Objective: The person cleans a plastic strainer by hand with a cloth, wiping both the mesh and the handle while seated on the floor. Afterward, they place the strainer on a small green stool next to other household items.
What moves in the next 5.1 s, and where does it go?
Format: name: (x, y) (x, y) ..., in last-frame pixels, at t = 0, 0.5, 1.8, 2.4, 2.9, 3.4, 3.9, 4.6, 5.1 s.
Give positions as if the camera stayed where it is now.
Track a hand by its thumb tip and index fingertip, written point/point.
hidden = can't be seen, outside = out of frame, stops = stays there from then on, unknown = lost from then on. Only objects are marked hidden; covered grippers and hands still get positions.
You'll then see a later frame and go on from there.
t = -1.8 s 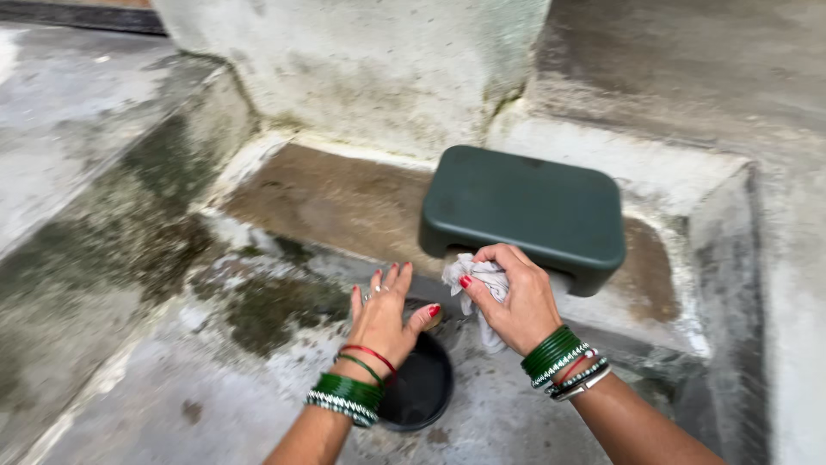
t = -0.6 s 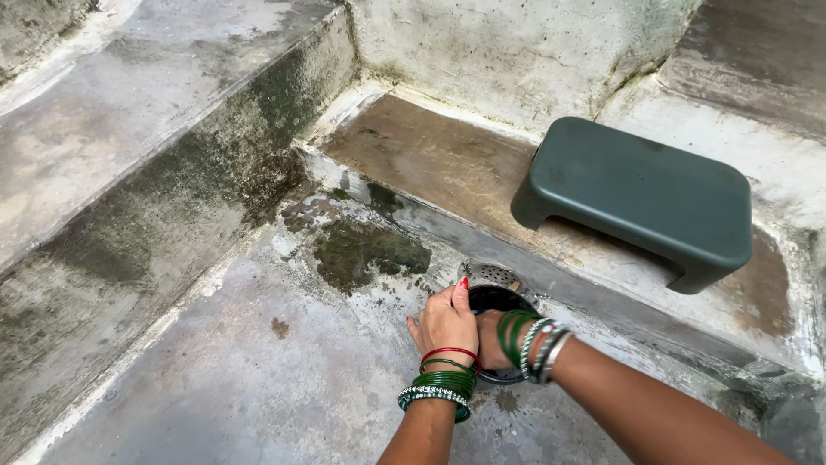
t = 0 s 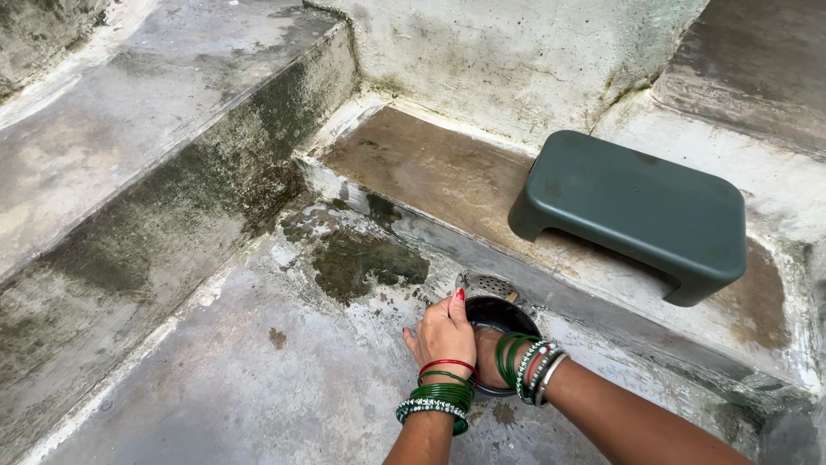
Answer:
crumpled white cloth: (490, 373) (496, 379) (478, 338) (491, 354) (485, 329) (482, 325) (485, 329) (494, 326) (490, 323)
right hand: (463, 372)/(465, 358) (476, 359)/(484, 346) (476, 346)/(453, 318) (481, 345)/(464, 330) (475, 348)/(471, 330) (472, 328)/(475, 334) (474, 324)/(478, 339) (476, 336)/(475, 322) (470, 333)/(467, 329)

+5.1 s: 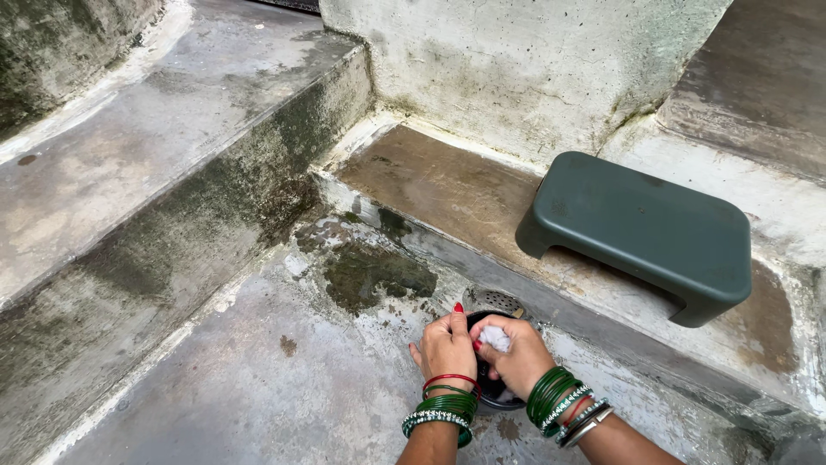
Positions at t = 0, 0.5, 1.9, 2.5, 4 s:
crumpled white cloth: (494, 338) hidden (483, 355) (505, 325) hidden
right hand: (475, 348)/(472, 344) (472, 311)/(475, 351) (480, 327)/(468, 343) (478, 335)/(477, 325) (488, 318)/(492, 346)

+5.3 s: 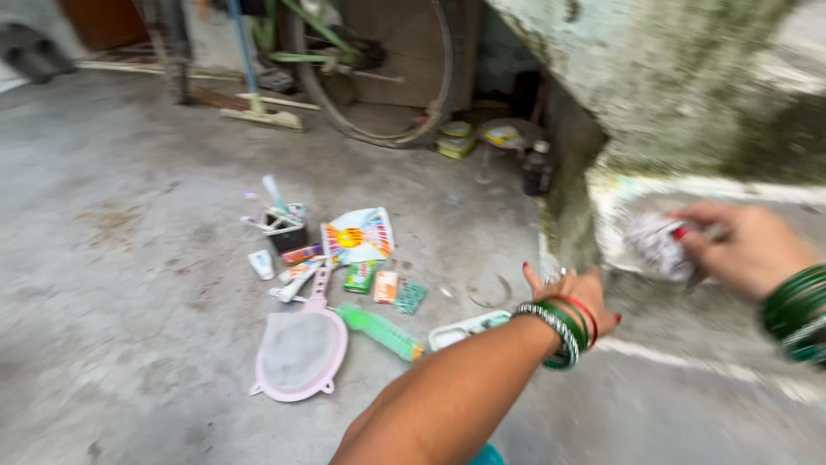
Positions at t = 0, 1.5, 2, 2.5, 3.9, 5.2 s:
crumpled white cloth: (659, 245) (361, 283) (354, 265) (321, 276) (301, 241) (321, 234)
pink plastic strainer with white mesh: (301, 351) (301, 351) (302, 336) (355, 328) (362, 309) (359, 297)
left hand: (621, 319)/(592, 280) (270, 311)/(243, 284) (257, 289)/(250, 289) (296, 296)/(289, 293) (322, 292)/(329, 269) (307, 303)/(326, 279)
right hand: (687, 243)/(671, 222) (348, 267)/(353, 272) (342, 279)/(345, 272) (309, 289)/(310, 291) (311, 247)/(291, 234) (312, 234)/(305, 229)

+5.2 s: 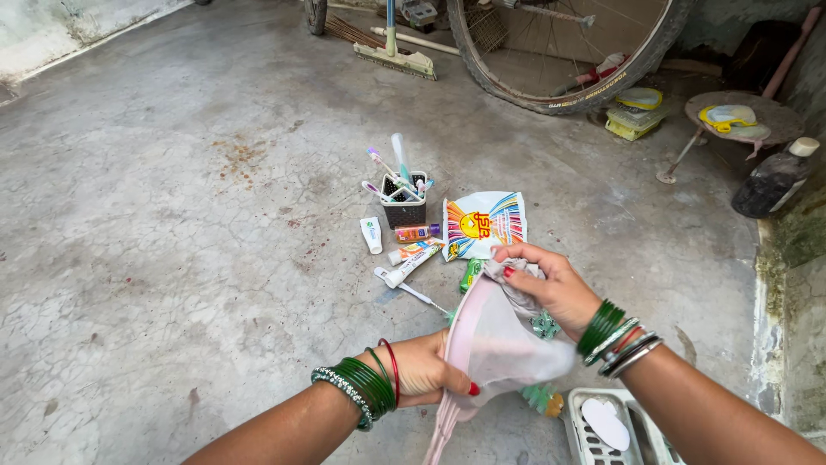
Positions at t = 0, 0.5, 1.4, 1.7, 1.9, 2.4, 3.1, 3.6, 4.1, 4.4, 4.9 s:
crumpled white cloth: (519, 284) (467, 280) (502, 285) (462, 292) (507, 284) (475, 279) (434, 301) (466, 268) (491, 269) (539, 257) (533, 190)
pink plastic strainer with white mesh: (494, 346) (486, 362) (494, 354) (488, 358) (492, 346) (477, 352) (460, 358) (467, 338) (474, 345) (478, 328) (488, 274)
left hand: (472, 392)/(501, 354) (481, 350)/(489, 326) (480, 374)/(500, 350) (479, 371)/(497, 346) (478, 367)/(495, 341) (457, 333)/(466, 321) (445, 337)/(450, 313) (445, 330)/(450, 306) (452, 331)/(464, 310) (450, 326)/(464, 305) (415, 312)/(447, 283)
right hand: (506, 278)/(496, 264) (476, 314)/(460, 303) (494, 290)/(482, 279) (479, 312)/(464, 302) (491, 280)/(484, 270) (471, 291)/(463, 280) (452, 296)/(430, 291) (471, 267)/(451, 261) (498, 258)/(487, 244) (546, 236)/(535, 226) (512, 193)/(506, 206)

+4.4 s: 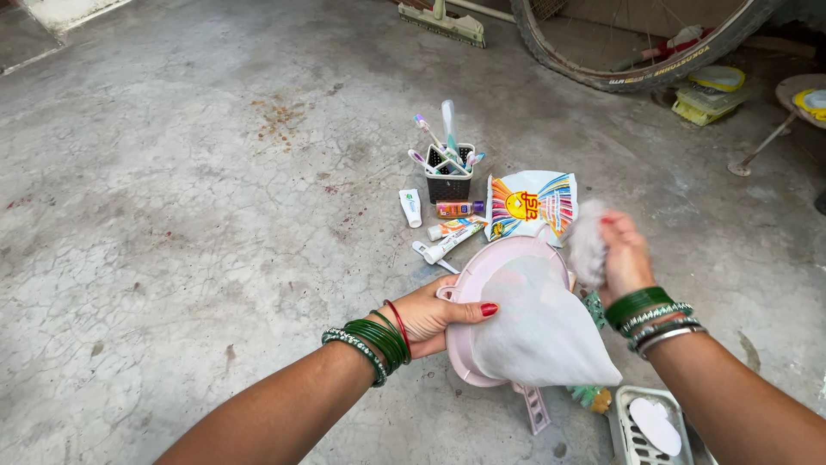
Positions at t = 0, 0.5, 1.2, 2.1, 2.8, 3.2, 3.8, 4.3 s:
crumpled white cloth: (587, 245) (594, 171) (529, 230) (482, 284) (562, 249) (505, 273) (530, 268) (551, 263)
pink plastic strainer with white mesh: (519, 314) (536, 257) (513, 301) (513, 330) (528, 308) (515, 334) (521, 334) (526, 320)
left hand: (489, 309)/(504, 289) (456, 290)/(489, 264) (490, 282)/(498, 266) (497, 302)/(507, 276) (500, 305)/(515, 280) (494, 293)/(510, 283) (497, 306)/(513, 285) (492, 303)/(509, 286)
right hand: (598, 223)/(586, 212) (570, 172)/(559, 187) (545, 221)/(539, 208) (512, 287)/(500, 269) (557, 246)/(556, 237) (519, 272)/(513, 260) (529, 281)/(512, 274) (546, 259)/(536, 253)

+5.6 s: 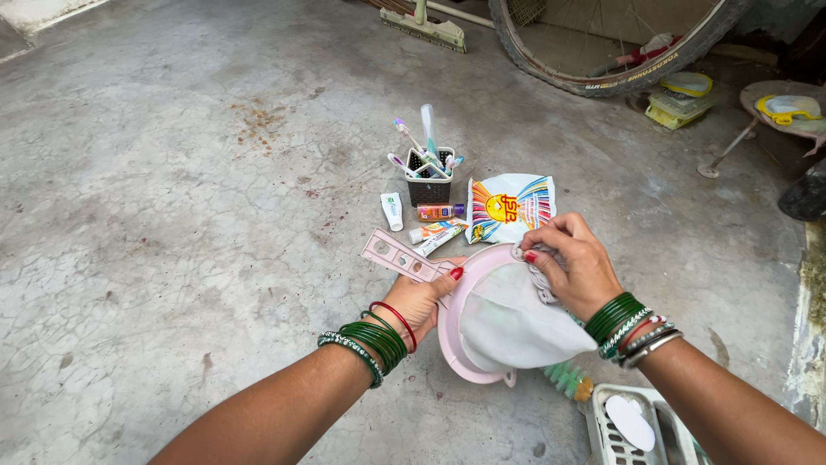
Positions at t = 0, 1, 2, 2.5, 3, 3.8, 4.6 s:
crumpled white cloth: (539, 274) (553, 277) (514, 243) (461, 304) (532, 278) (507, 316) (499, 296)
pink plastic strainer with white mesh: (501, 314) (497, 304) (486, 280) (466, 264) (472, 236) (474, 226) (488, 246)
left hand: (456, 276)/(466, 264) (452, 268)/(462, 254) (435, 243)/(457, 240) (399, 253)/(434, 243) (437, 256)/(435, 230) (472, 281)/(480, 282) (488, 325)/(479, 274)
right hand: (526, 257)/(522, 245) (548, 259)/(547, 251) (513, 209)/(508, 202) (474, 337)/(446, 306) (535, 261)/(522, 251) (504, 274)/(495, 263) (516, 314)/(485, 283)

